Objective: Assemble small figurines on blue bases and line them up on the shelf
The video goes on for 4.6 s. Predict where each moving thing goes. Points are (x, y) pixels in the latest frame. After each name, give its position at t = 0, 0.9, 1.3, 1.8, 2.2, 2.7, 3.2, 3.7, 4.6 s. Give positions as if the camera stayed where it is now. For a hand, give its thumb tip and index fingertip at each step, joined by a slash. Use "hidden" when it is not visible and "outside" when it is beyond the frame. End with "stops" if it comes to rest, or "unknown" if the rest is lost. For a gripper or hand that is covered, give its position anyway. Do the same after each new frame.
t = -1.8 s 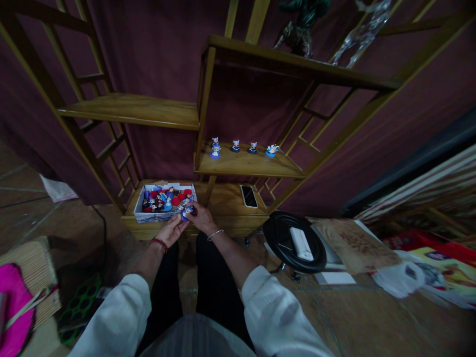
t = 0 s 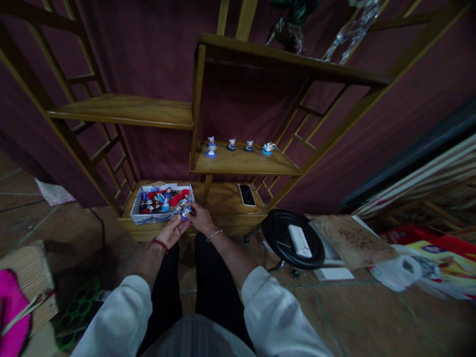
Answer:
small white and purple figurine on a blue base: (185, 212) (185, 211) (184, 211) (184, 211) (185, 212) (186, 212) (188, 214) (192, 211) (206, 202)
left hand: (182, 216)/(182, 215) (181, 216)/(182, 215) (181, 217)/(181, 215) (181, 218)/(181, 215) (181, 218)/(181, 216) (181, 218)/(181, 216) (184, 218)/(184, 216) (188, 215)/(188, 211) (202, 207)/(202, 204)
right hand: (187, 215)/(185, 207) (187, 215)/(185, 206) (187, 215)/(185, 206) (187, 215)/(185, 206) (188, 216)/(185, 207) (188, 217)/(186, 207) (191, 216)/(188, 206) (195, 214)/(193, 207) (206, 205)/(204, 204)

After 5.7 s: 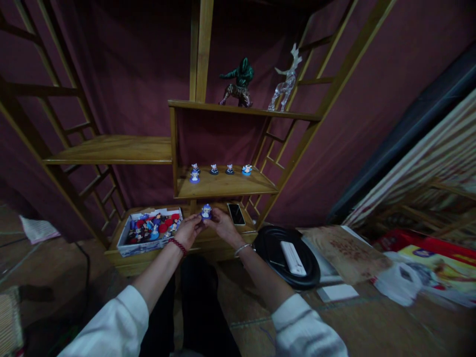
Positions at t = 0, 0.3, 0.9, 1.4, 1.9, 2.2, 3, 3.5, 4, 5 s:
small white and purple figurine on a blue base: (206, 212) (208, 211) (214, 205) (218, 198) (218, 188) (218, 185) (215, 179) stops
left hand: (203, 217)/(202, 217) (206, 215)/(204, 214) (212, 210)/(210, 207) (214, 204)/(211, 200) (209, 198)/(214, 190) (208, 196)/(214, 188) (209, 193)/(216, 184) (212, 192)/(217, 185) (213, 188)/(216, 185) (213, 187)/(215, 184)
right hand: (204, 221)/(205, 214) (206, 220)/(207, 213) (213, 214)/(213, 206) (216, 206)/(216, 200) (216, 195)/(218, 189) (216, 191)/(217, 187) (213, 185)/(214, 179) (213, 182)/(215, 178) stops

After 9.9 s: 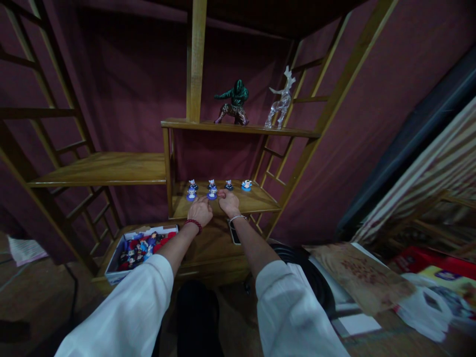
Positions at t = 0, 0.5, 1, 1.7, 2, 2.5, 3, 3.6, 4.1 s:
left hand: (209, 206)/(210, 200) (208, 211)/(211, 205) (207, 217)/(212, 209) (202, 227)/(212, 217) (201, 231)/(210, 223) (192, 241)/(199, 237) (178, 255)/(184, 251) (164, 263)/(170, 256) (158, 262)/(158, 266)
right hand: (222, 199)/(218, 194) (224, 203)/(219, 198) (223, 207)/(218, 202) (216, 213)/(209, 210) (212, 221)/(205, 218) (200, 237)/(194, 232) (184, 249)/(180, 245) (169, 255)/(164, 254) (168, 259)/(161, 257)

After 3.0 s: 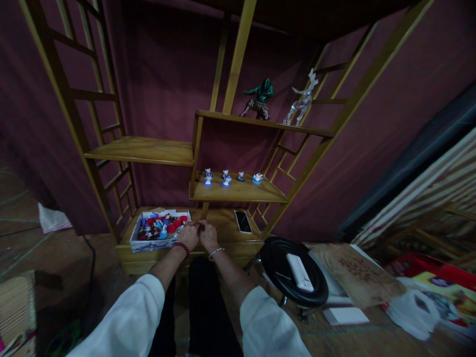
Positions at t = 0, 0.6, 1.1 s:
left hand: (196, 231)/(200, 229) (182, 238)/(186, 233) (177, 237)/(175, 241)
right hand: (200, 227)/(196, 225) (186, 232)/(181, 231) (184, 235)/(178, 234)

